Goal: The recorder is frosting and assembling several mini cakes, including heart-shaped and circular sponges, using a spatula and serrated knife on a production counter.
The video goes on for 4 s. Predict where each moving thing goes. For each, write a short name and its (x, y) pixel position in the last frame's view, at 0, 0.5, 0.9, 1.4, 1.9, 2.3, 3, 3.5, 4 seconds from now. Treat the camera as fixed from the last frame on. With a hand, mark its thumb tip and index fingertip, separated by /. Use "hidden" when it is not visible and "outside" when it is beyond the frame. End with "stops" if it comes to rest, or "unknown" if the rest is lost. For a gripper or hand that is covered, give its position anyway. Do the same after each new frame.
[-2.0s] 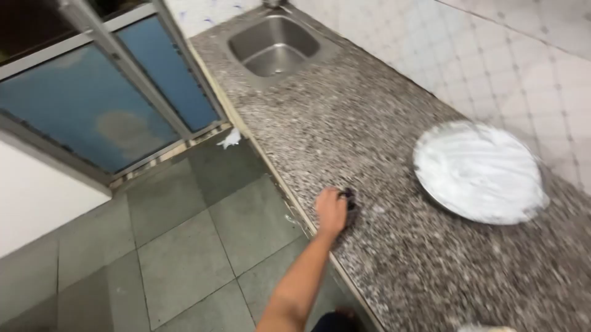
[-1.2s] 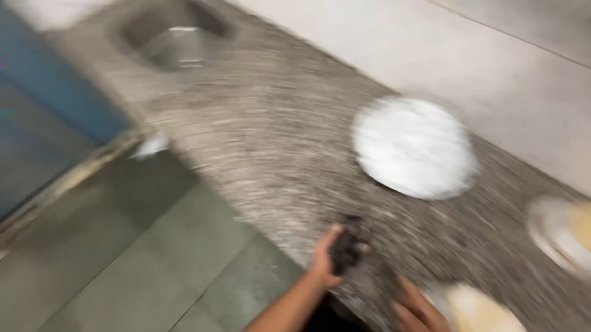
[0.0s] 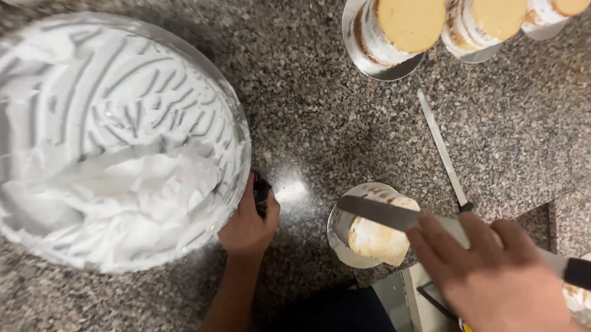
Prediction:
dark crumpled cloth: (261, 194) (264, 182) (263, 183) (263, 182) (260, 182) (258, 179) (257, 177) (256, 179) (239, 201)
wide metal icing spatula with black handle: (457, 232) (444, 229) (454, 225) (458, 211) (454, 222) (470, 240) (391, 286) (386, 295) (387, 289)
left hand: (267, 190)/(247, 174) (268, 180)/(250, 165) (268, 182)/(250, 164) (269, 182)/(250, 162) (266, 178)/(247, 161) (265, 179)/(247, 161) (263, 180)/(246, 159) (262, 181)/(247, 164) (251, 221)/(250, 201)
right hand: (446, 252)/(427, 230) (430, 248)/(415, 222) (450, 250)/(432, 216) (462, 231)/(443, 207) (440, 244)/(424, 222) (456, 264)/(436, 235) (381, 300)/(382, 272) (374, 306)/(378, 280) (378, 303)/(384, 276)

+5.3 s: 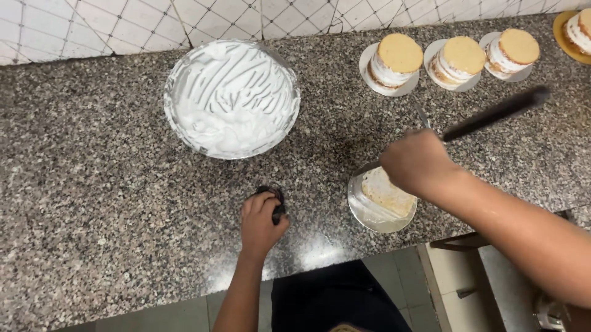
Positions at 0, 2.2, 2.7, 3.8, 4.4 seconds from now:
dark crumpled cloth: (272, 202) (203, 263) (234, 204) (360, 200) (267, 228)
wide metal icing spatula with black handle: (429, 143) hidden (439, 203) (434, 200) (434, 200)
long serrated knife with black handle: (426, 124) (426, 124) (426, 124) (351, 177) (529, 127)
left hand: (283, 217)/(277, 205) (224, 249)/(206, 260) (249, 206)/(225, 197) (366, 190)/(342, 183) (284, 211)/(269, 201)
right hand: (404, 169)/(408, 170) (383, 188)/(377, 173) (434, 206)/(441, 188) (399, 217)/(395, 210) (558, 191)/(533, 181)

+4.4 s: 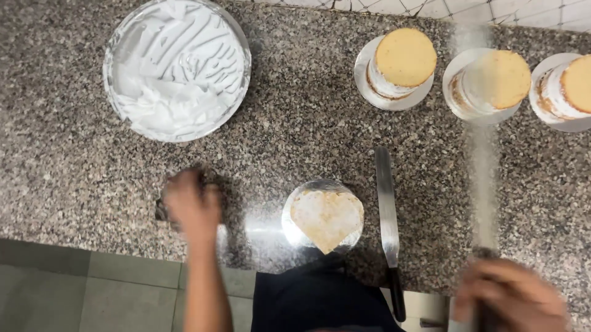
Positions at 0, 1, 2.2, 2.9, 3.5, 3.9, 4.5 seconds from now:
dark crumpled cloth: (185, 198) (189, 183) stops
long serrated knife with black handle: (483, 203) (354, 193) (296, 184) (308, 188) (311, 188) (312, 187) (325, 193)
left hand: (212, 187)/(196, 173) (302, 181)/(303, 182) stops
right hand: (493, 290)/(472, 265) (422, 215)/(433, 230) (303, 216)/(310, 223) (323, 214)/(321, 223) (326, 215)/(324, 221) (319, 214)/(323, 221) (340, 218)/(338, 229)

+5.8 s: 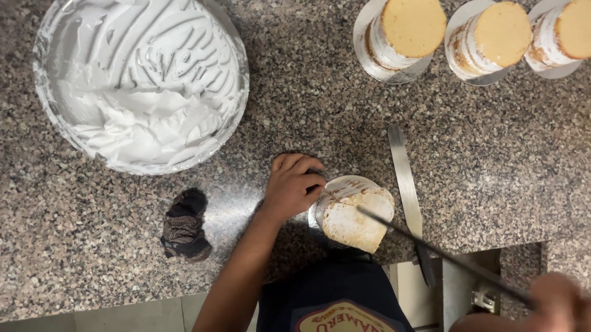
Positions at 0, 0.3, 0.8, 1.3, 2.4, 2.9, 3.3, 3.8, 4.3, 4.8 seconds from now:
long serrated knife with black handle: (466, 266) (492, 206) (448, 203) (437, 208) (419, 223) (414, 227) (413, 227) (413, 228) (440, 222) (392, 241)
right hand: outside (557, 277)/(543, 267) (494, 235)/(491, 238) (476, 235)/(471, 237) (455, 252)/(456, 256) (448, 265)/(448, 265) (446, 269)/(446, 267) (442, 264)/(447, 263) (515, 289)/(493, 269) (533, 324)/(408, 280)

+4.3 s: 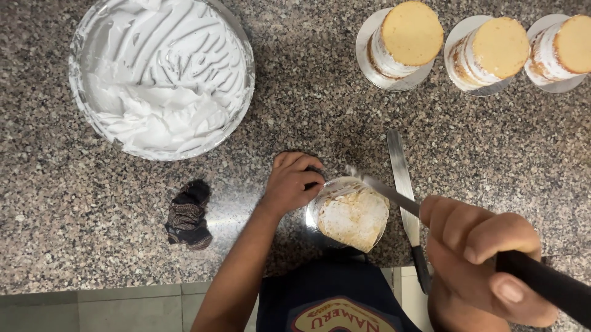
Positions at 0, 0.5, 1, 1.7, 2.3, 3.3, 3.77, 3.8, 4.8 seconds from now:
long serrated knife with black handle: (425, 212) (382, 232) (373, 227) (381, 226) (383, 226) (402, 223) (402, 226) (404, 226) (424, 206)
left hand: (319, 188)/(320, 185) (318, 187)/(319, 184) (318, 187)/(320, 184) (318, 186)/(320, 183) (341, 177)/(349, 180) (342, 175)/(350, 176) (342, 187)/(348, 179) (342, 185)/(348, 179) (296, 176)/(300, 160)
right hand: (493, 276)/(474, 258) (515, 317)/(395, 271) (432, 265)/(365, 254) (446, 281)/(379, 254) (458, 291)/(381, 254) (527, 310)/(419, 258) (529, 316)/(418, 263) (539, 324)/(424, 270) (491, 243)/(482, 242)

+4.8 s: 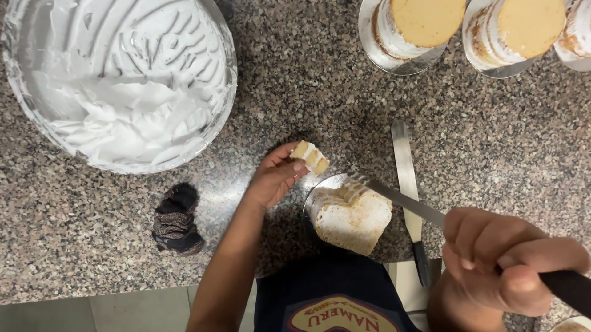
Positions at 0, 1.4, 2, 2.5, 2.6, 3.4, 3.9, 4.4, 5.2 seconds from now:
long serrated knife with black handle: (445, 221) (409, 236) (404, 245) (404, 252) (404, 249) (467, 194) (429, 161) (424, 162) (459, 146)
small wedge of layered sponge cake: (310, 158) (309, 153) (309, 152) (310, 151) (310, 149) (312, 150) (322, 166) (315, 178) (272, 164)
left hand: (297, 165)/(301, 146) (296, 160)/(303, 140) (296, 159)/(302, 139) (296, 159)/(303, 138) (296, 158)/(303, 137) (292, 151)/(302, 137) (300, 163)/(319, 157) (294, 172)/(315, 166) (248, 162)/(264, 154)
right hand: (528, 279)/(515, 270) (435, 283)/(459, 288) (422, 301)/(446, 305) (426, 305)/(450, 308) (425, 303)/(448, 306) outside/(585, 218) (519, 133)/(502, 139) (496, 134)/(489, 135) (528, 151)/(520, 145)

